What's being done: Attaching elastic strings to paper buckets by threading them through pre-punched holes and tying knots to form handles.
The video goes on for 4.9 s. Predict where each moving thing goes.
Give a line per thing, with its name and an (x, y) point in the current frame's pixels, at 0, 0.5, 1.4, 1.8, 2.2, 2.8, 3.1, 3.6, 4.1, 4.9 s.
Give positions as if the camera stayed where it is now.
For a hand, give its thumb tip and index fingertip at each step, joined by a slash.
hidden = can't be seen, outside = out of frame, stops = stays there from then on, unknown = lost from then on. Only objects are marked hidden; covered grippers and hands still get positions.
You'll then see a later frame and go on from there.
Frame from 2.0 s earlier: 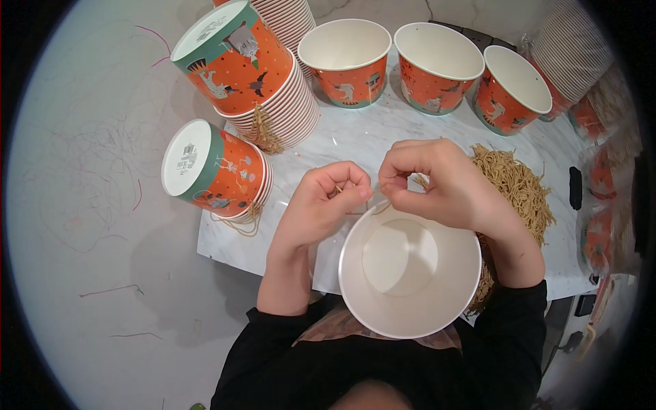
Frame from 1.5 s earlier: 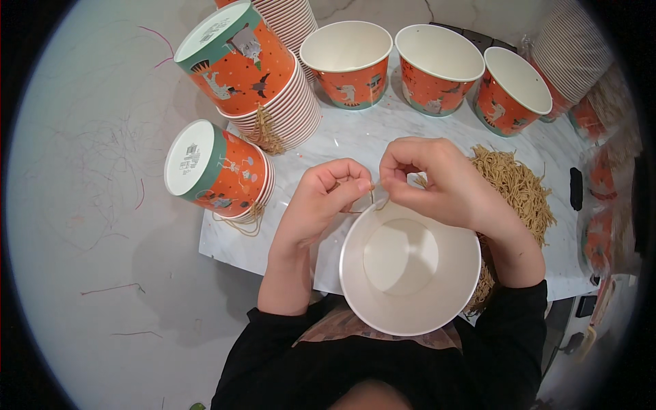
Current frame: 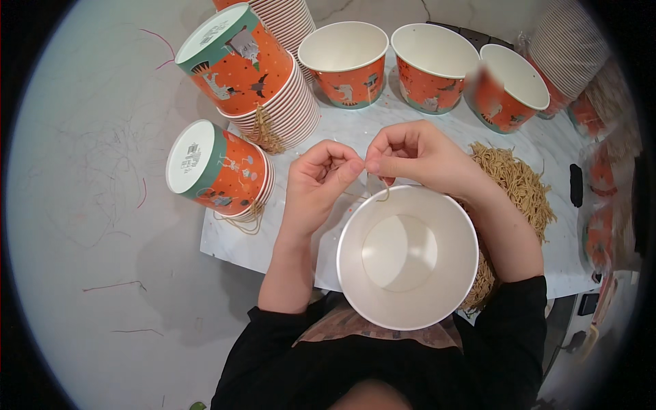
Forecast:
orange paper bucket with white inside: (407, 256) (407, 258) (402, 272) (396, 274) (399, 278) (399, 278) (399, 278) (399, 278) (399, 278) (344, 193)
tan elastic string: (375, 188) (370, 179) (352, 193) (347, 202) (373, 168) (423, 154) (372, 176) (372, 177) (364, 168) (401, 164)
left hand: (358, 164)/(355, 161) (345, 149)/(343, 166) (319, 134)/(323, 152) (322, 139)/(329, 154) (368, 173)/(357, 173) (344, 144)/(331, 127) (382, 179)/(382, 152) (368, 170)/(369, 168) (349, 163)/(350, 168) (332, 250)/(337, 217)
right hand: (371, 167)/(373, 171) (377, 180)/(373, 184) (369, 202)/(366, 211) (355, 175)/(350, 202) (426, 87)/(417, 95) (435, 89)/(440, 116) (388, 169)/(396, 174) (380, 183)/(385, 182) (374, 171)/(374, 166) (420, 161)/(420, 151)

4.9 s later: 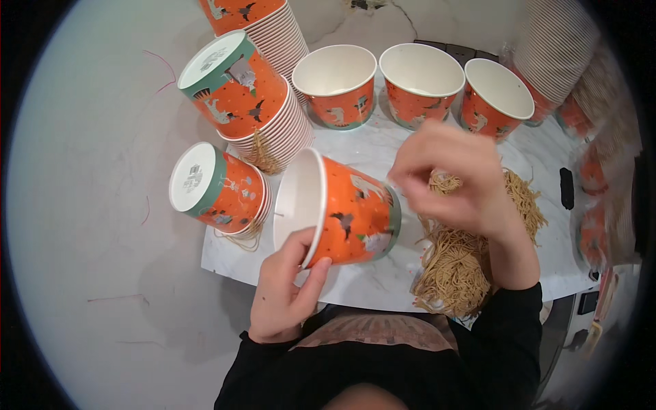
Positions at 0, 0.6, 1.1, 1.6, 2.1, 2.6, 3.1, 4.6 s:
orange paper bucket with white inside: (336, 211) (337, 217) (348, 214) (351, 216) (357, 221) (358, 218) (353, 213) (393, 249)
tan elastic string: (387, 182) (323, 210) (364, 214) (363, 216) (376, 214) (368, 216) (376, 219) (383, 173)
left hand: (327, 264)/(331, 233) (324, 266)/(302, 199) (355, 266)/(343, 246) (365, 271)/(340, 261) (366, 273)/(331, 268) (364, 269)/(330, 267) (362, 271)/(338, 268) (369, 183)/(363, 174)
right hand: (405, 179)/(404, 170) (363, 245)/(362, 229) (385, 223)/(387, 212) (389, 238)/(389, 224) (393, 238)/(387, 223) (399, 224)/(388, 214) (400, 220)/(382, 204) (398, 175)/(391, 169)

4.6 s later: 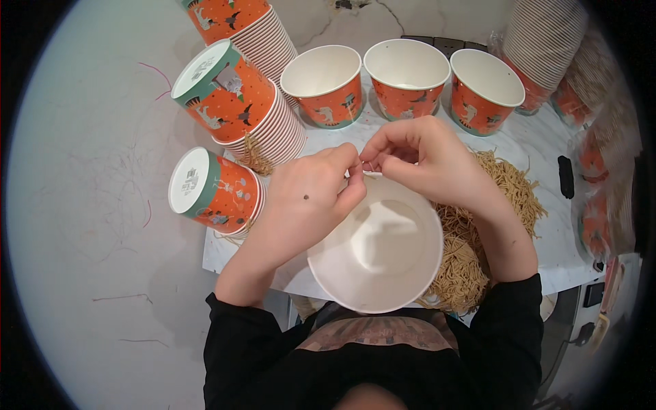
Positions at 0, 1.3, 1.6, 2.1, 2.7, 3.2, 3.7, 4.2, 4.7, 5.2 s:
left hand: (352, 178)/(346, 169) (352, 153)/(345, 151) (350, 162)/(348, 150) (352, 160)/(350, 149) (360, 162)/(358, 154) (353, 169)/(348, 163) (359, 165)/(361, 162) (358, 157)/(360, 157) (362, 153)/(358, 155) (363, 148)/(363, 150)
right hand: (379, 168)/(373, 163) (373, 173)/(374, 165) (371, 152)/(374, 149) (368, 161)/(371, 155) (381, 159)/(375, 141) (374, 155)/(372, 138) (374, 162)/(371, 143) (362, 177)/(379, 164) (368, 170)/(374, 164) (372, 163)/(377, 156)

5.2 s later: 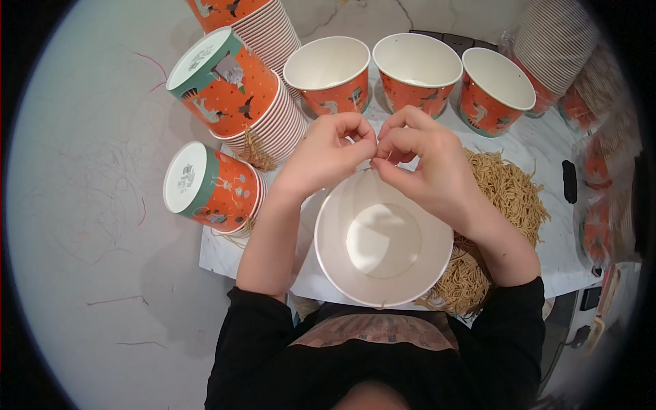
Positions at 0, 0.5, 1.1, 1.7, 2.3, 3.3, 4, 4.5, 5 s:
orange paper bucket with white inside: (383, 238) (382, 233) (382, 217) (382, 213) (384, 213) (382, 215) (378, 221) stops
tan elastic string: (374, 160) (377, 160) (386, 143) (383, 143) (383, 140) (375, 145) (366, 147) stops
left hand: (373, 147)/(372, 148) (374, 150)/(376, 143) (381, 136)/(377, 130) (376, 137)/(373, 130) (375, 135)/(367, 126) (372, 134)/(369, 140) (350, 135)/(344, 138) (359, 138)/(354, 143) (352, 140)/(348, 145)
right hand: (383, 164)/(388, 156) (387, 160)/(392, 153) (396, 138)/(398, 141) (389, 137)/(395, 139) (387, 138)/(387, 137) (381, 150)/(387, 145) (386, 156)/(393, 153) (376, 154)/(381, 150) (376, 153)/(379, 153)

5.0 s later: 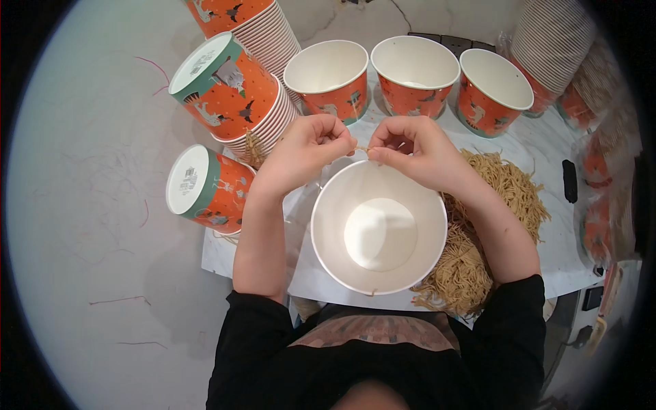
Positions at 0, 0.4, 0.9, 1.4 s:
tan elastic string: (362, 149) (370, 150) (374, 149) (376, 143)
left hand: (351, 142)/(348, 147) (366, 140)/(361, 142) (370, 138)/(366, 126) (363, 129)/(349, 120)

